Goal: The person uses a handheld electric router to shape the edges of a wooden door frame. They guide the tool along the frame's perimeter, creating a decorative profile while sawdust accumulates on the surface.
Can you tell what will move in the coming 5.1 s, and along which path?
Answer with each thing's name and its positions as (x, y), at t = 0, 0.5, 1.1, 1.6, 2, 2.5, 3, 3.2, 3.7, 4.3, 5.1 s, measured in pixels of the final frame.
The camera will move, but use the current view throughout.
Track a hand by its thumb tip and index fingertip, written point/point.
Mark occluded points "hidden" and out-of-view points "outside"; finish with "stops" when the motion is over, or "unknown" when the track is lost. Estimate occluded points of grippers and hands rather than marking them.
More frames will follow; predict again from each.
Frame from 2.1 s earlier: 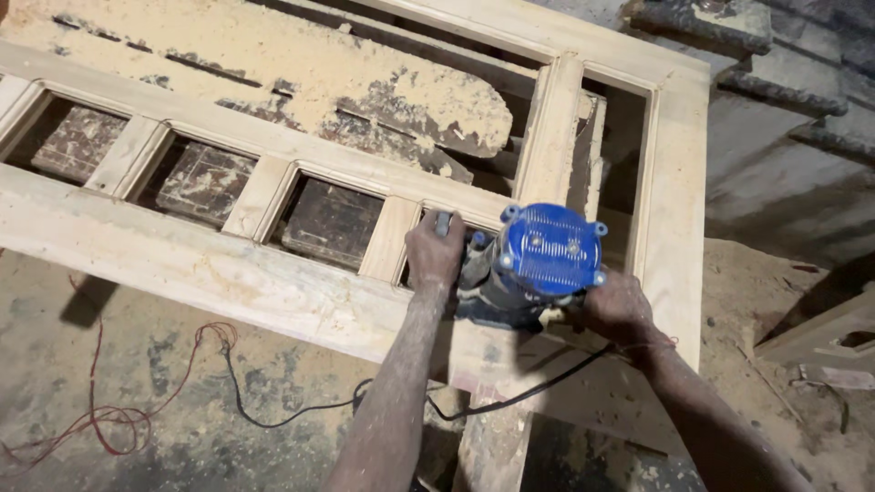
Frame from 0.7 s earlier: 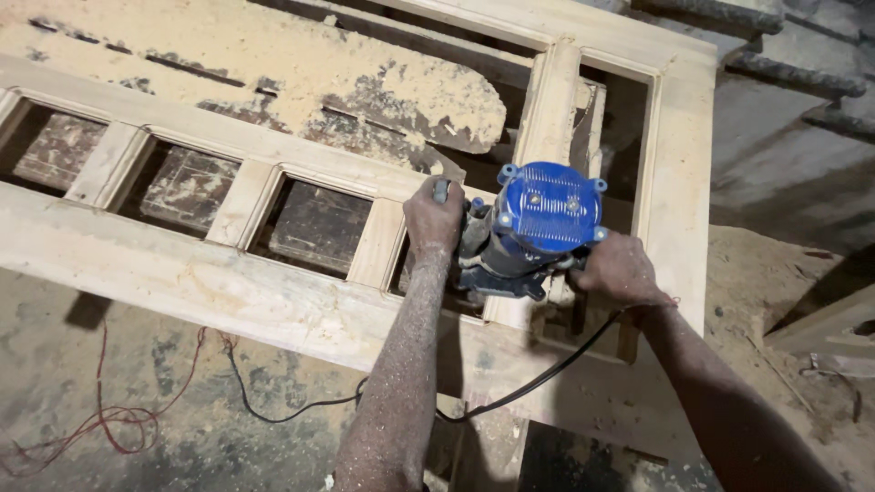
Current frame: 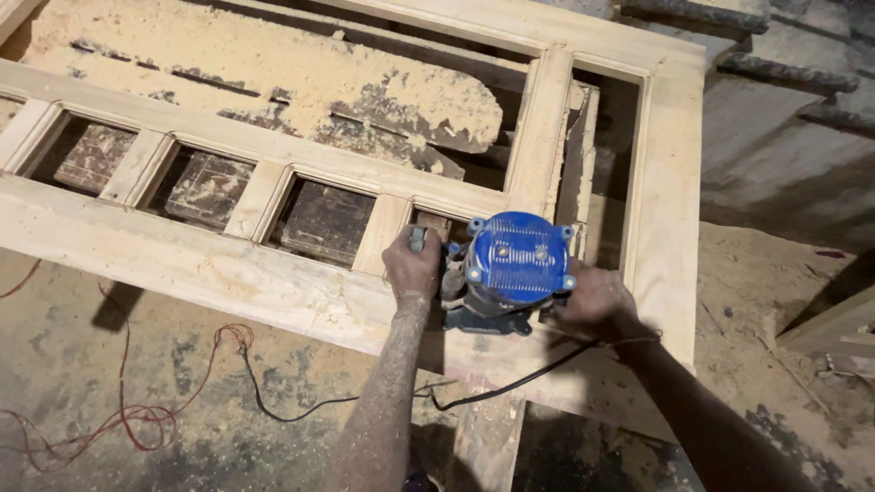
blue electric router: (506, 271) (491, 281) (482, 259) (514, 237) (625, 216) (631, 207) (642, 204) (657, 203) (664, 194) stops
left hand: (430, 227)/(426, 240) (418, 238)/(414, 250) (411, 216)/(406, 229) (440, 186)/(433, 200) (547, 168)/(533, 181) (559, 163)/(548, 172) (569, 163)/(557, 175) (582, 157)/(569, 168) (585, 156)/(568, 163) (583, 159)/(567, 164) (582, 163)/(567, 168)
right hand: (542, 309)/(550, 280) (545, 309)/(556, 285) (521, 290)/(547, 267) (547, 281)/(546, 258) (663, 265)/(657, 243) (659, 234)/(663, 213) (676, 241)/(677, 227) (679, 248)/(683, 238) (674, 236)/(682, 207) (672, 236)/(693, 219) (683, 231)/(698, 222)

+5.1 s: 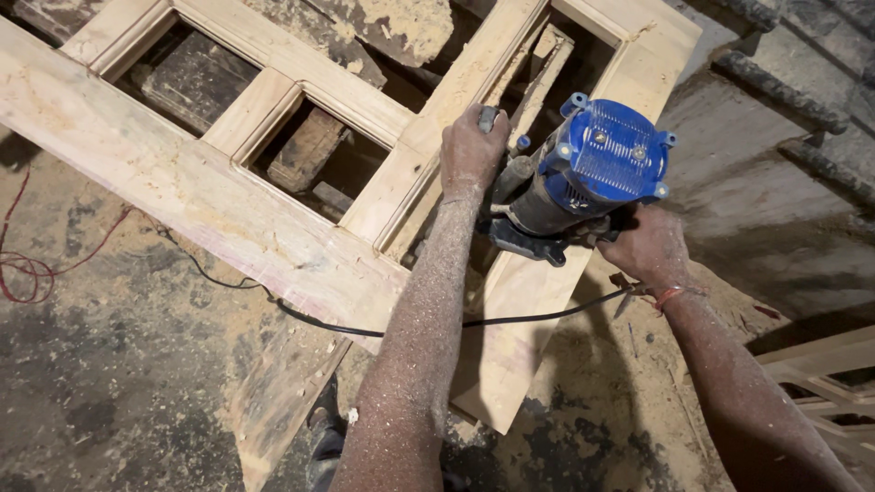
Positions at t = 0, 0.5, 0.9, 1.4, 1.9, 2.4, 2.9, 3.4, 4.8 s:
blue electric router: (584, 179) (582, 184) (580, 186) (578, 193) (571, 198) (565, 205) (560, 211) (555, 217) (537, 244)
left hand: (503, 114)/(492, 119) (503, 118)/(491, 122) (501, 121)/(489, 122) (499, 124)/(486, 129) (495, 130)/(482, 132) (491, 135)/(478, 141) (487, 141)/(474, 148) (482, 150)/(471, 155) (463, 175)/(448, 177)
right hand: (594, 230)/(613, 226) (595, 237)/(610, 227) (599, 244)/(609, 226) (596, 250)/(605, 235) (592, 253)/(605, 238) (586, 253)/(601, 243) (585, 265)/(598, 251) (579, 269)/(590, 257) (570, 304)/(582, 286)

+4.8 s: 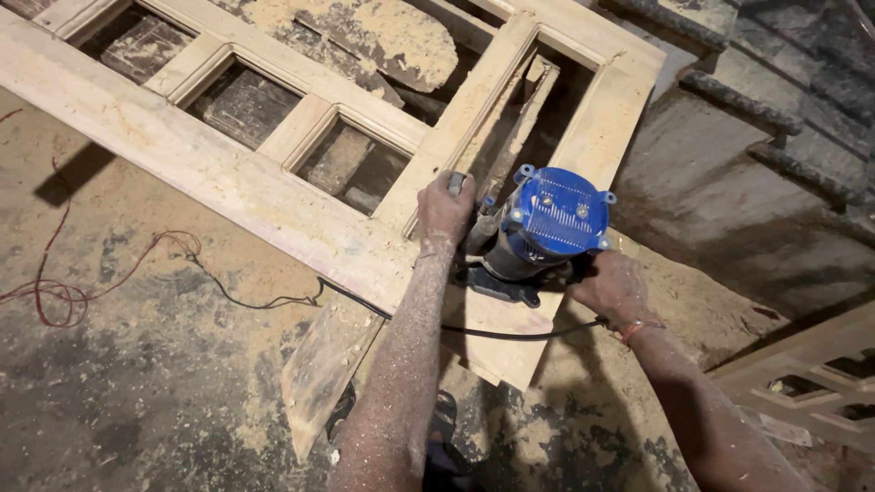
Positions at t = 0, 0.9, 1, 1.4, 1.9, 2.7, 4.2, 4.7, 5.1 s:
blue electric router: (539, 232) (533, 255) (532, 256) (533, 260) (534, 266) (555, 245) (536, 275) (532, 280) (521, 276)
left hand: (472, 174)/(459, 178) (468, 191)/(458, 201) (468, 192)/(459, 202) (472, 195)/(463, 203) (474, 198)/(465, 207) (487, 179)/(476, 191) (470, 208)/(463, 212) (462, 207)/(454, 218) (447, 205)/(441, 218)
right hand: (572, 285)/(581, 270) (564, 304)/(571, 287) (564, 307)/(572, 288) (559, 310)/(571, 296) (561, 308)/(578, 299) (580, 287)/(585, 273) (551, 313)/(568, 312) (538, 322)/(552, 305) (533, 319)/(542, 302)

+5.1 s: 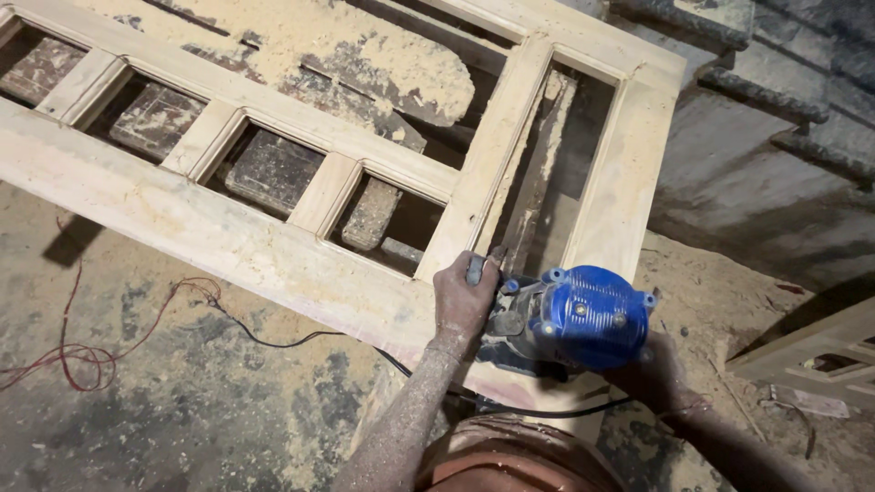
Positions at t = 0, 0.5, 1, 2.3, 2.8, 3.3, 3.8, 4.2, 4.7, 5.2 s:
blue electric router: (571, 321) (551, 319) (530, 317) (471, 309) (459, 308) (459, 300) (534, 328) (521, 325) (455, 304) (465, 300)
left hand: (491, 259)/(484, 270) (474, 258)/(468, 270) (453, 254)/(448, 265) (415, 240)/(409, 250) (407, 235)/(402, 245) (403, 230)/(397, 235) (470, 260)/(467, 275) (455, 258)/(452, 268) (398, 235)/(395, 245) (405, 231)/(402, 239)
right hand: (585, 359)/(591, 340) (589, 362)/(598, 333) (573, 352)/(578, 313) (534, 338)/(549, 327) (525, 340)/(536, 329) (519, 337)/(538, 324) (579, 371)/(584, 334) (574, 369)/(579, 324) (518, 341)/(539, 325) (534, 341)/(542, 321)

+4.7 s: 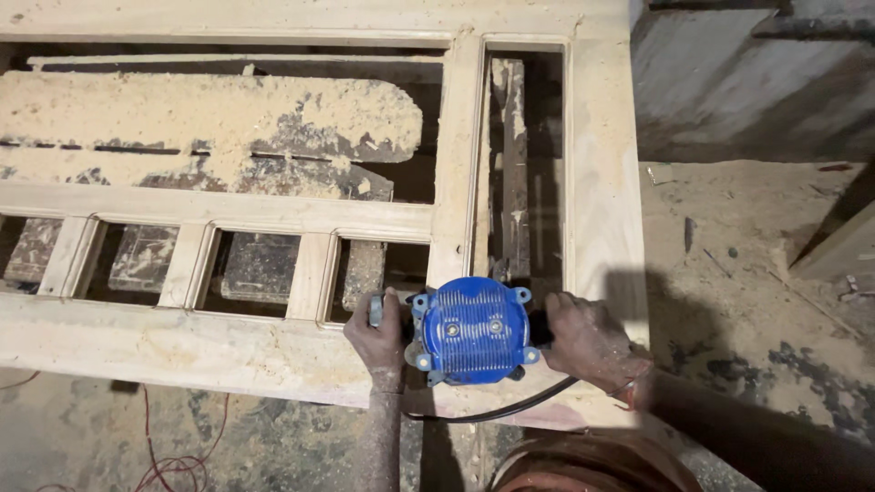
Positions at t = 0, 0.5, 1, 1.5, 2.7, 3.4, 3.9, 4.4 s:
blue electric router: (470, 332) (479, 326) (482, 310) (481, 290) (480, 248) (481, 228) (484, 216) (483, 203)
left hand: (389, 289)/(390, 297) (395, 282)/(396, 289) (397, 268)/(397, 277) (399, 248)/(398, 259) (403, 208)/(404, 216) (403, 192)/(404, 202) (406, 181)/(409, 188) (406, 165)/(409, 178)
right hand: (548, 344)/(563, 321) (563, 340)/(564, 317) (560, 318)/(562, 289) (556, 308)/(560, 272) (532, 273)/(547, 233) (547, 253)/(541, 223) (545, 240)/(554, 217) (552, 232)/(550, 200)

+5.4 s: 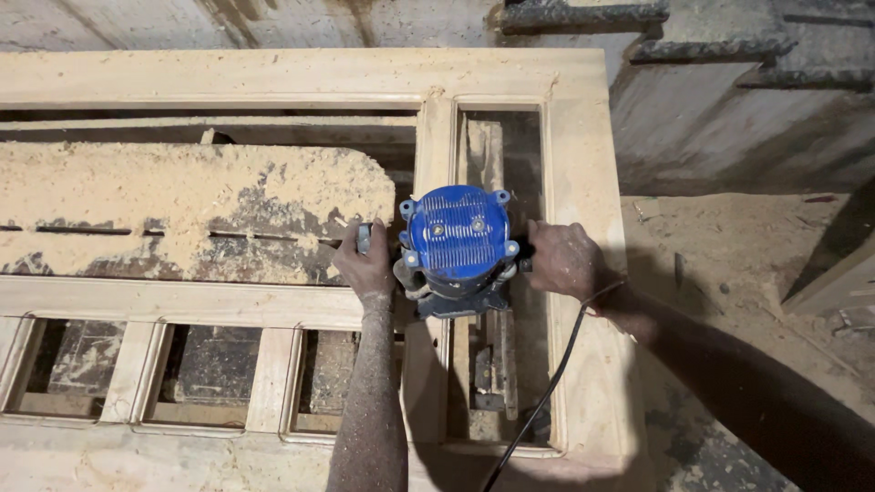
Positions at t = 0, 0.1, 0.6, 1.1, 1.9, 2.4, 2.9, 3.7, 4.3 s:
blue electric router: (457, 249) (457, 246) (452, 232) (450, 216) (446, 198) (447, 186) (464, 166) (462, 147) (463, 132)
left hand: (378, 223)/(371, 224) (378, 220)/(372, 223) (377, 205)/(375, 212) (376, 191)/(374, 200) (372, 173)/(361, 178) (372, 165)/(370, 171) (384, 140)/(385, 149) (388, 116)/(386, 128) (389, 103)/(389, 117)
right hand: (535, 269)/(536, 231) (535, 267)/(534, 225) (533, 249)/(531, 207) (530, 232)/(535, 212) (527, 206)/(531, 193) (524, 199)/(525, 183) (532, 191)/(530, 171) (533, 181)/(542, 159) (538, 165)/(548, 145)

